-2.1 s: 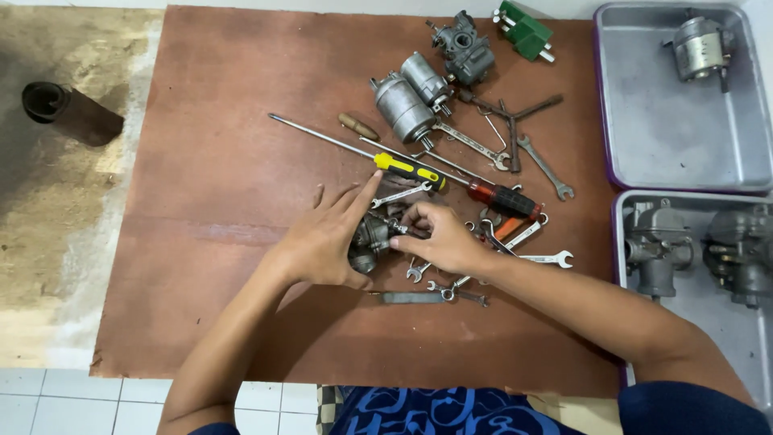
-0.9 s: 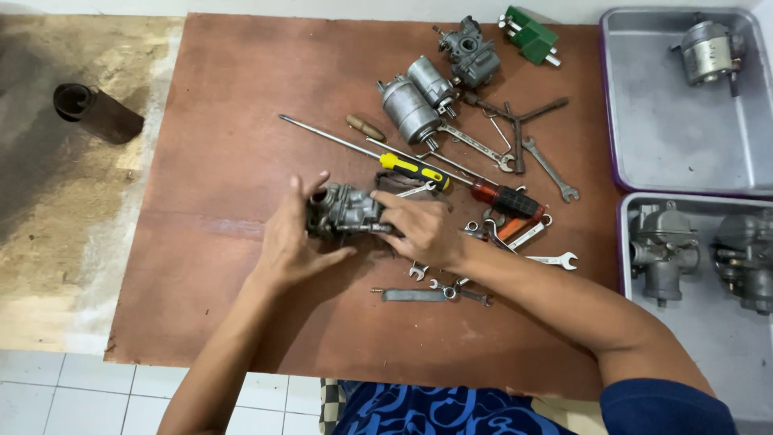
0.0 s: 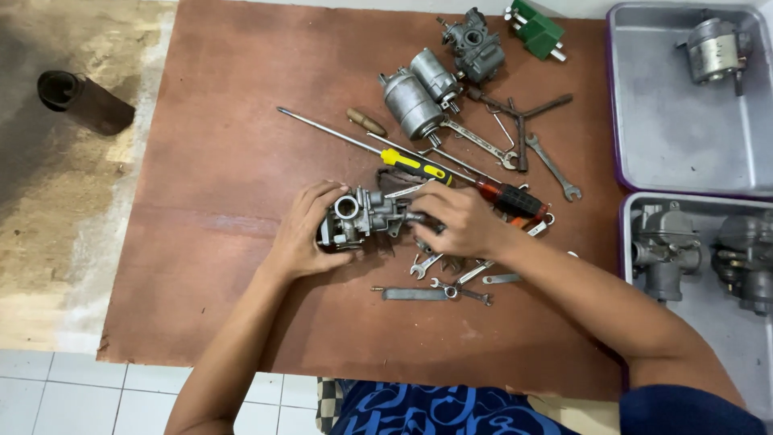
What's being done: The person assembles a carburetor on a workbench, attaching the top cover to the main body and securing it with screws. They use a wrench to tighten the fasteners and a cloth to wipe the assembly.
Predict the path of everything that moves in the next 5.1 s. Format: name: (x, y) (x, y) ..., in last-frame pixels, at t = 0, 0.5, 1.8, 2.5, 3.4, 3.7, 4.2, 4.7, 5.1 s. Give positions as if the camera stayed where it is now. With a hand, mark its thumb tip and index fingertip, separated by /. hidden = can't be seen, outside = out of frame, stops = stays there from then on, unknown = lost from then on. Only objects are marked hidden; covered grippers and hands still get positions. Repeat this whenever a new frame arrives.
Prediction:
short dark-handled screwdriver: (418, 217) (417, 213) (420, 210) (405, 186) (396, 192) (400, 204) (415, 206) (408, 208) (396, 205)
left hand: (357, 257)/(348, 186) (361, 254)/(346, 189) (362, 251)/(346, 188) (360, 252)/(353, 219) (348, 261)/(335, 191) (345, 256)/(330, 187) (354, 254)/(336, 182) (357, 254)/(342, 191) (357, 256)/(341, 192)
right hand: (412, 219)/(414, 210) (414, 218)/(414, 206) (414, 217)/(415, 209) (392, 220)/(403, 187) (380, 224)/(397, 191) (379, 223)/(396, 195) (409, 212)/(408, 196) (410, 209)/(404, 200) (406, 207)/(404, 205)

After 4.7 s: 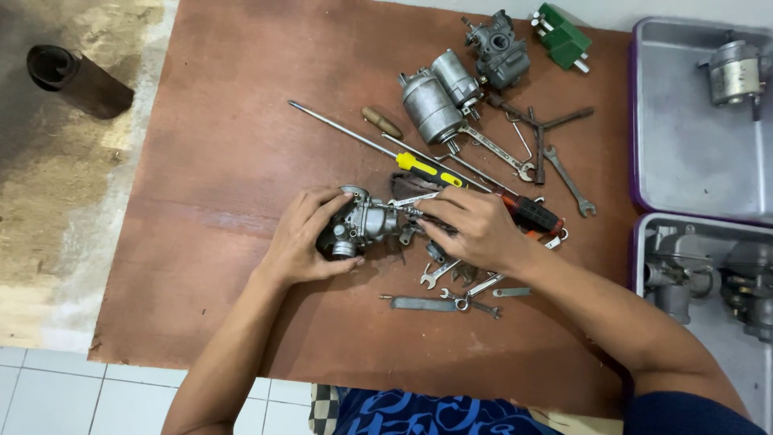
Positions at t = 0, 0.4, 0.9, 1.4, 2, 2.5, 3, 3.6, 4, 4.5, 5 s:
grey metal carburetor with round top cap: (361, 224) (361, 224) (362, 225) (362, 224) (362, 224) (363, 225) (366, 223) (373, 227) stops
left hand: (364, 260)/(353, 193) (364, 261)/(353, 195) (364, 260)/(352, 195) (364, 258)/(353, 193) (366, 257)/(353, 195) (367, 260)/(354, 197) (371, 239)/(357, 198) (375, 254)/(377, 200) stops
right hand: (424, 217)/(418, 208) (421, 216)/(418, 214) (420, 220)/(417, 214) (420, 216)/(408, 208) (421, 219)/(418, 206) (424, 227)/(421, 207) (426, 227)/(420, 211) (430, 238)/(422, 222) (429, 233)/(417, 222) (421, 228)/(414, 215) (431, 230)/(426, 215)

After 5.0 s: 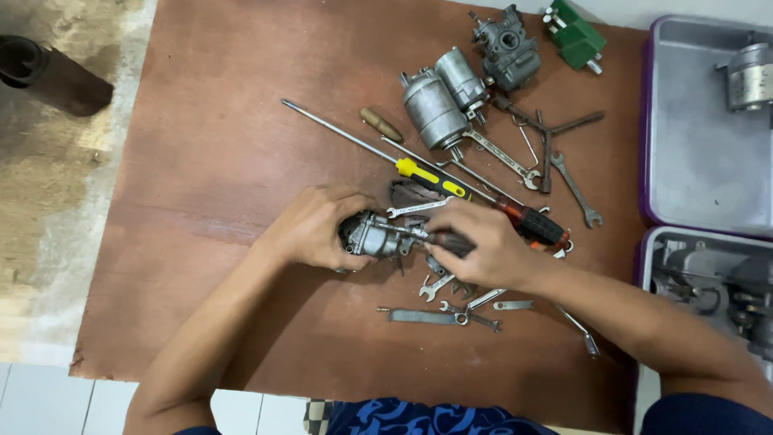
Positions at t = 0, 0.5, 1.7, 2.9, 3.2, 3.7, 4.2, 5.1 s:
grey metal carburetor with round top cap: (374, 237) (374, 237) (375, 236) (368, 231) (366, 233) (364, 233) (363, 242) (347, 249)
short dark-handled screwdriver: (432, 237) (413, 234) (413, 229) (423, 227) (440, 226) (410, 225) (410, 235) (379, 286)
left hand: (364, 263)/(372, 212) (367, 263)/(374, 210) (367, 260)/(372, 211) (370, 259)/(369, 212) (373, 270)/(361, 215) (348, 195)/(363, 208) (351, 235)/(380, 194) (325, 304)/(333, 222)
right hand: (429, 243)/(425, 229) (432, 248)/(412, 234) (426, 240)/(409, 224) (419, 233)/(410, 222) (429, 235)/(423, 210) (394, 242)/(398, 204) (395, 249)/(398, 220) (387, 283)/(381, 267)

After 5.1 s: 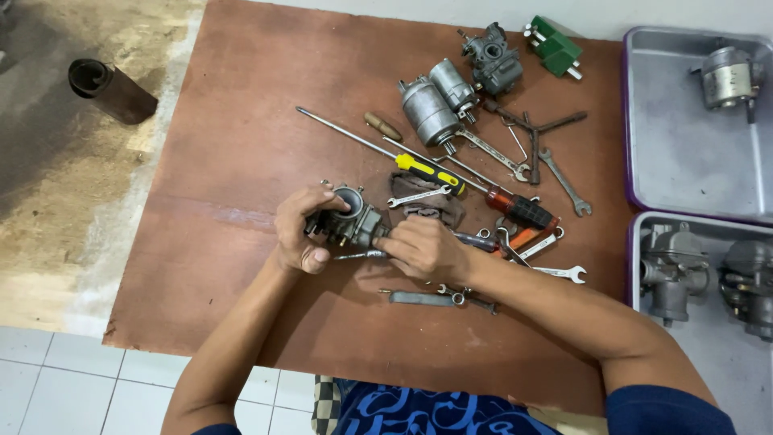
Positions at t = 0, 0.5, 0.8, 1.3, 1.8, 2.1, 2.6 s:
short dark-handled screwdriver: (376, 254) (370, 259) (368, 257) (364, 260) (403, 229) (409, 178) (396, 171)
left hand: (325, 262)/(333, 193) (324, 256)/(331, 200) (323, 253)/(328, 198) (292, 214)/(327, 179) (274, 189)/(324, 163) (265, 183)/(323, 155) (263, 181)/(330, 156)
right hand: (384, 254)/(379, 242) (376, 254)/(379, 250) (374, 253)/(372, 246) (372, 258)/(366, 247) (399, 233)/(402, 214) (413, 188)/(429, 172) (373, 219)/(375, 177)

